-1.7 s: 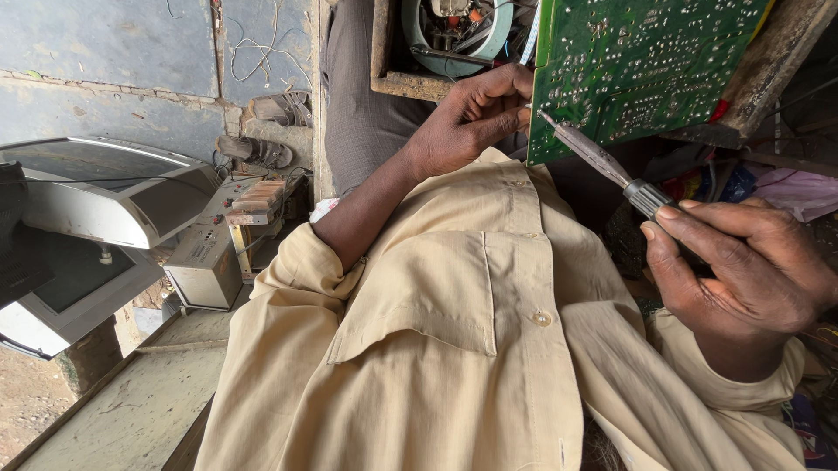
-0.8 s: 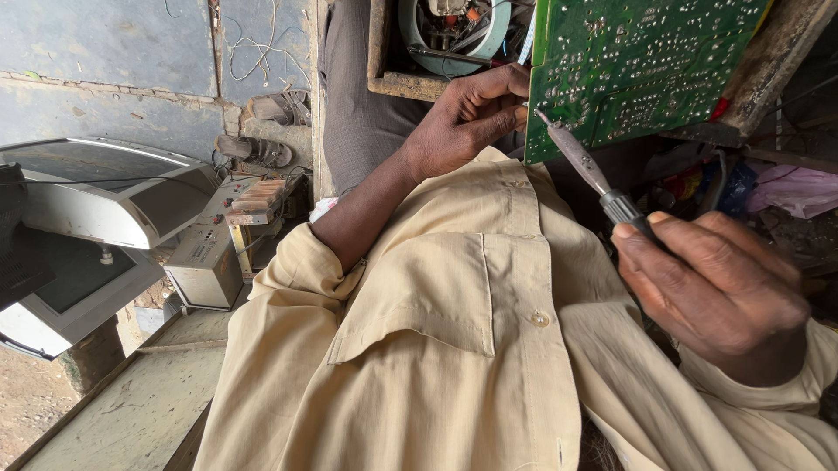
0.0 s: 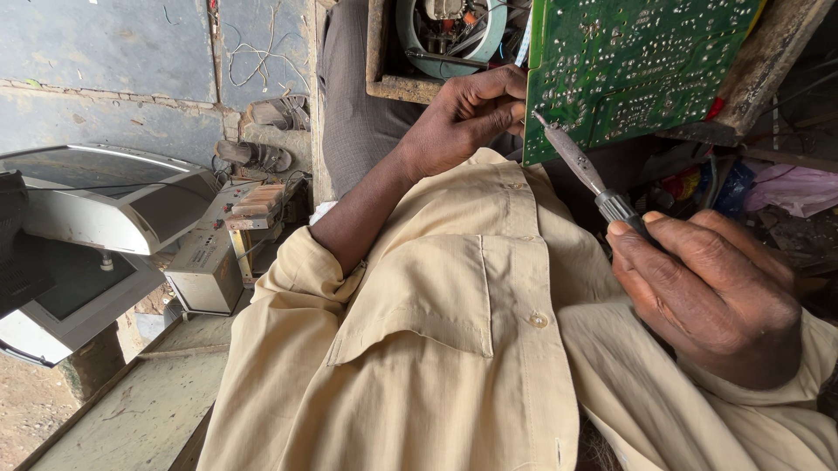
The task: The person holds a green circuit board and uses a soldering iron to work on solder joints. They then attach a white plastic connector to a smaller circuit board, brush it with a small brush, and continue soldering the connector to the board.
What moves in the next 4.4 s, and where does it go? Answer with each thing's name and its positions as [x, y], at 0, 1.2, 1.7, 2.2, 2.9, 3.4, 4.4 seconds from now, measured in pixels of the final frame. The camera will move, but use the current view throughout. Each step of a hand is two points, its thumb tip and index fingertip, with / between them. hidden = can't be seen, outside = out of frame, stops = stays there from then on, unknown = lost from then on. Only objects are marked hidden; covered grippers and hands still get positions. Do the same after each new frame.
large green circuit board: [628, 63] [637, 42] [628, 36] [636, 46] [639, 53] [670, 53] outside
white ribbon cable: hidden hidden hidden hidden [513, 112] [516, 129] [473, 71]
left hand: [522, 112]/[541, 106] [495, 104]/[512, 108] [490, 100]/[513, 99] [510, 101]/[532, 89] [509, 111]/[525, 73] [485, 72]/[506, 53] [394, 17]/outside
right hand: [622, 234]/[617, 229] outside unknown

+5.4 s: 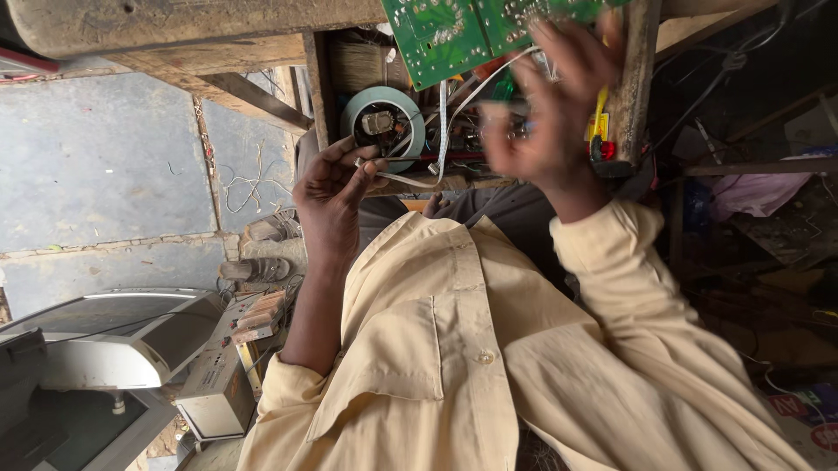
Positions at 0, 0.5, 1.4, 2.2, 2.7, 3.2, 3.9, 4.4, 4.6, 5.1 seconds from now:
small orange and green circuit board: [565, 99] [564, 101] [610, 170] [545, 146] [520, 147] [385, 176] [17, 214] [180, 156] [194, 154] [234, 151]
white ribbon cable: [412, 182] [415, 183] [401, 185] [488, 208] [456, 207] [370, 245] [129, 298] [285, 221] [282, 217] [301, 209]
left hand: [368, 164]/[354, 139] [373, 158]/[361, 133] [578, 244]/[579, 159] [521, 220]/[479, 120] [484, 216]/[476, 149] [356, 213]/[367, 191] [12, 301]/[8, 236] [163, 193]/[175, 170] [169, 181]/[190, 165] [215, 180]/[233, 168]
right hand: [505, 92]/[517, 50] [585, 98]/[587, 86] [594, 225]/[597, 233] [574, 193]/[611, 165] [546, 184]/[561, 163] [486, 211]/[496, 180] [608, 124]/[625, 106] [511, 187]/[521, 168] [509, 198]/[524, 170] [510, 194]/[524, 168]

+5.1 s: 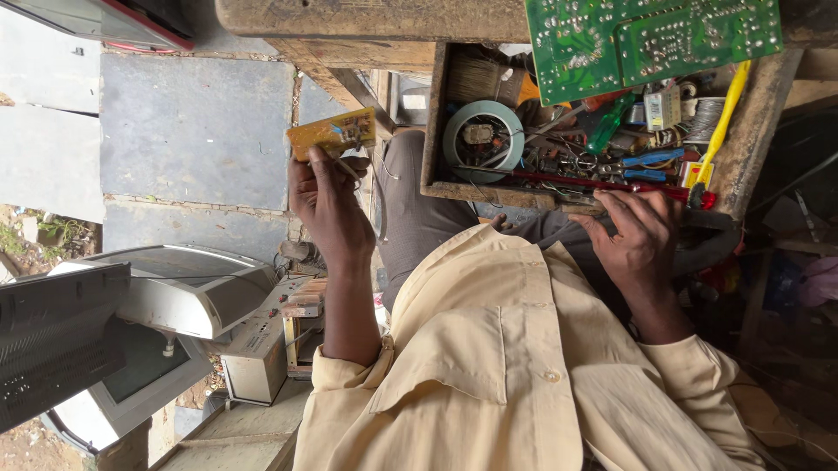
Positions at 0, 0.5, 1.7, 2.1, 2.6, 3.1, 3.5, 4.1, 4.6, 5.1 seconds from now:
small orange and green circuit board: [333, 133] [326, 141] [359, 151] [372, 153] [385, 156] [505, 136] [544, 159] [548, 168] [545, 177] [548, 182]
white ribbon cable: [380, 196] [388, 157] [395, 210] [401, 206] [410, 215] [413, 203] [410, 205] [419, 209] [422, 210] [424, 213]
small transformer with label: [661, 107] [661, 107] [670, 165] [647, 167] stops
white plastic socket connector: hidden hidden [655, 96] [657, 94] [673, 106] [608, 182] [565, 185] [567, 185] [567, 194] [569, 197]
left hand: [313, 157]/[328, 148] [311, 158]/[323, 155] [342, 166]/[354, 174] [354, 164]/[367, 168] [372, 164]/[360, 146] [532, 197]/[522, 155] [543, 185]/[552, 181] [560, 213]/[567, 175] [565, 225]/[567, 185] [568, 229]/[571, 189]
right hand: [576, 216]/[597, 192] [572, 231]/[600, 205] [667, 183]/[680, 164] [661, 101]/[681, 73] [667, 124]/[692, 108] [592, 204]/[631, 181] [578, 206]/[596, 173] [575, 198]/[597, 168] [578, 203]/[590, 180] [573, 203]/[583, 179]

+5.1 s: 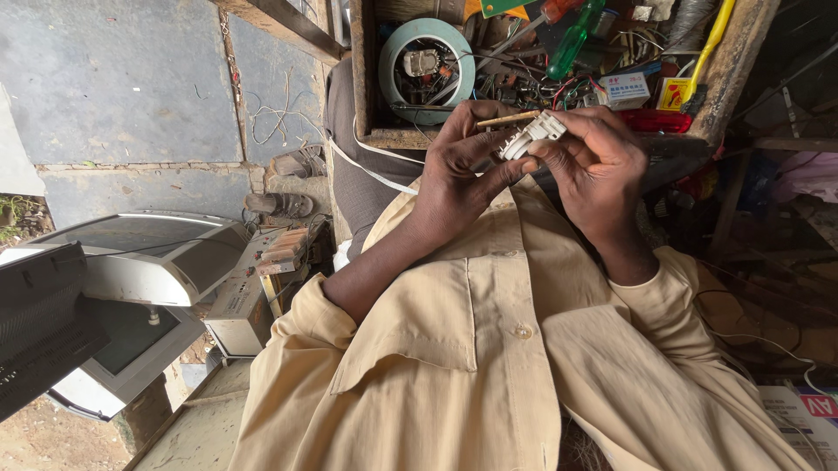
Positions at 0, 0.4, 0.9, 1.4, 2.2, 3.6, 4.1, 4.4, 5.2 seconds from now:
small orange and green circuit board: [507, 119] [506, 113] [503, 108] [503, 114] [512, 115] [413, 112] [421, 106] [426, 107] [434, 92]
white ribbon cable: [369, 171] [366, 172] [362, 167] [361, 167] [363, 169] hidden [315, 141] [315, 141] [337, 161]
white plastic socket connector: [532, 135] [528, 132] [522, 133] [531, 135] [532, 137] [366, 121] [380, 120] [388, 121] [463, 113]
paintbrush with orange and red handle: [465, 7] [465, 7] hidden hidden hidden [448, 8] [488, 29] [554, 81] [594, 139]
left hand: [533, 173]/[533, 125] [524, 161]/[526, 119] [505, 145]/[520, 139] [514, 164]/[529, 123] [510, 153]/[532, 130] [349, 130]/[374, 120] [363, 131]/[385, 106] [373, 130]/[393, 104] [471, 140]/[466, 106]
right hand: [538, 141]/[548, 111] [550, 134]/[547, 111] [562, 142]/[550, 109] [567, 147]/[565, 111] [557, 158]/[574, 123] [500, 31]/[495, 10] [508, 37]/outside [555, 62]/[563, 24] [645, 142]/[678, 126]

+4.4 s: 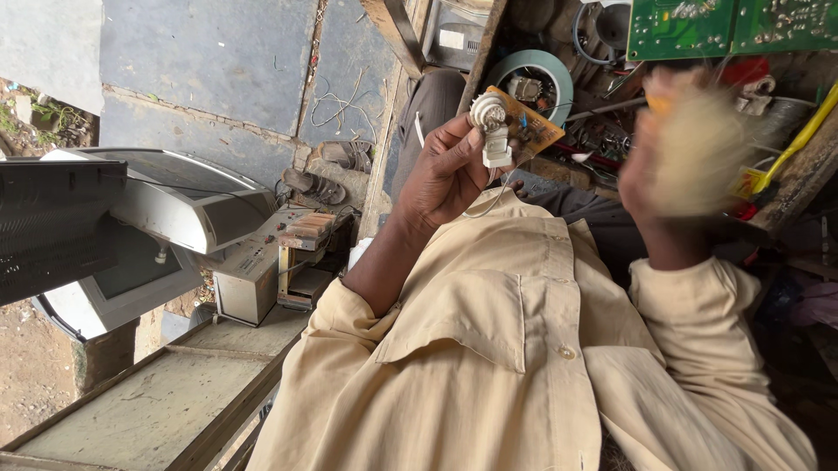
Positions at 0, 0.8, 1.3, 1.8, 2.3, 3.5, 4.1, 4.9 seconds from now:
small orange and green circuit board: [528, 126] [536, 116] [545, 116] [549, 119] [557, 114] [543, 121] [545, 116] [548, 132]
white ribbon cable: [419, 128] [428, 152] [428, 157] [442, 144] [445, 120] hidden hidden [440, 165]
white plastic socket connector: [491, 128] [557, 141] [568, 136] [575, 136] [568, 155] [569, 145] [582, 138] [592, 147]
paintbrush with orange and red handle: [681, 124] [697, 183] [738, 217] [665, 216] [656, 243] [686, 238] [737, 239] [778, 205]
left hand: [474, 132]/[498, 115] [557, 166]/[559, 137] [563, 155]/[570, 136] [556, 150]/[565, 153] [551, 153]/[559, 159] [561, 156]/[563, 166] [574, 166]/[570, 133] [571, 180]/[570, 157]
right hand: [650, 120]/[672, 89] [715, 209]/[752, 201] [705, 214]/[753, 210] [638, 211]/[667, 209] [636, 225]/[669, 227] [658, 235]/[704, 236] [709, 229]/[753, 240] [750, 213]/[806, 220]

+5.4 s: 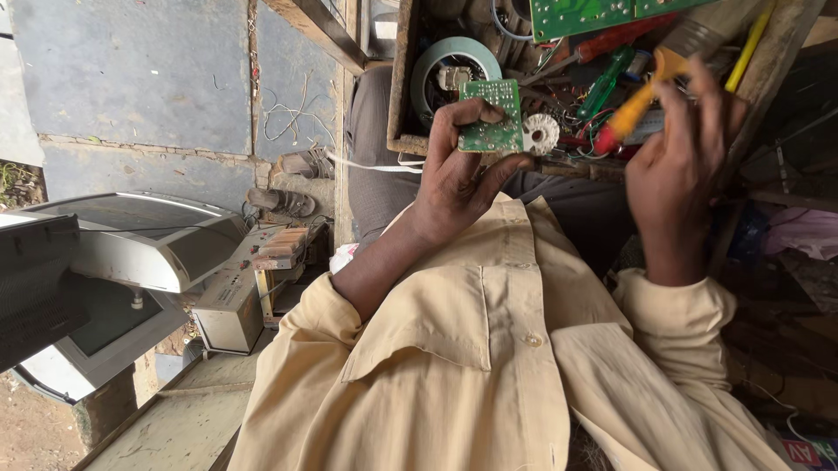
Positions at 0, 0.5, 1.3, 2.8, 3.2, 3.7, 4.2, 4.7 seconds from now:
large green circuit board: [602, 13] [602, 13] [602, 13] outside outside outside hidden hidden
small orange and green circuit board: [491, 116] [510, 127] [505, 121] [483, 110] [469, 108] [452, 103] [474, 103] [446, 78]
white plastic socket connector: [538, 133] [545, 147] [545, 146] [529, 127] [518, 125] [493, 118] [510, 117] [489, 97]
left hand: [524, 165]/[512, 135] [528, 175]/[527, 146] [530, 173]/[522, 147] [517, 154]/[499, 131] [506, 151]/[486, 125] [489, 142]/[472, 111] [502, 142]/[490, 111] [467, 110]/[470, 105]
right hand: [656, 125]/[652, 89] [553, 144]/[559, 129] [575, 136]/[565, 126] [730, 18]/[674, 6] outside [835, 103]/outside outside outside

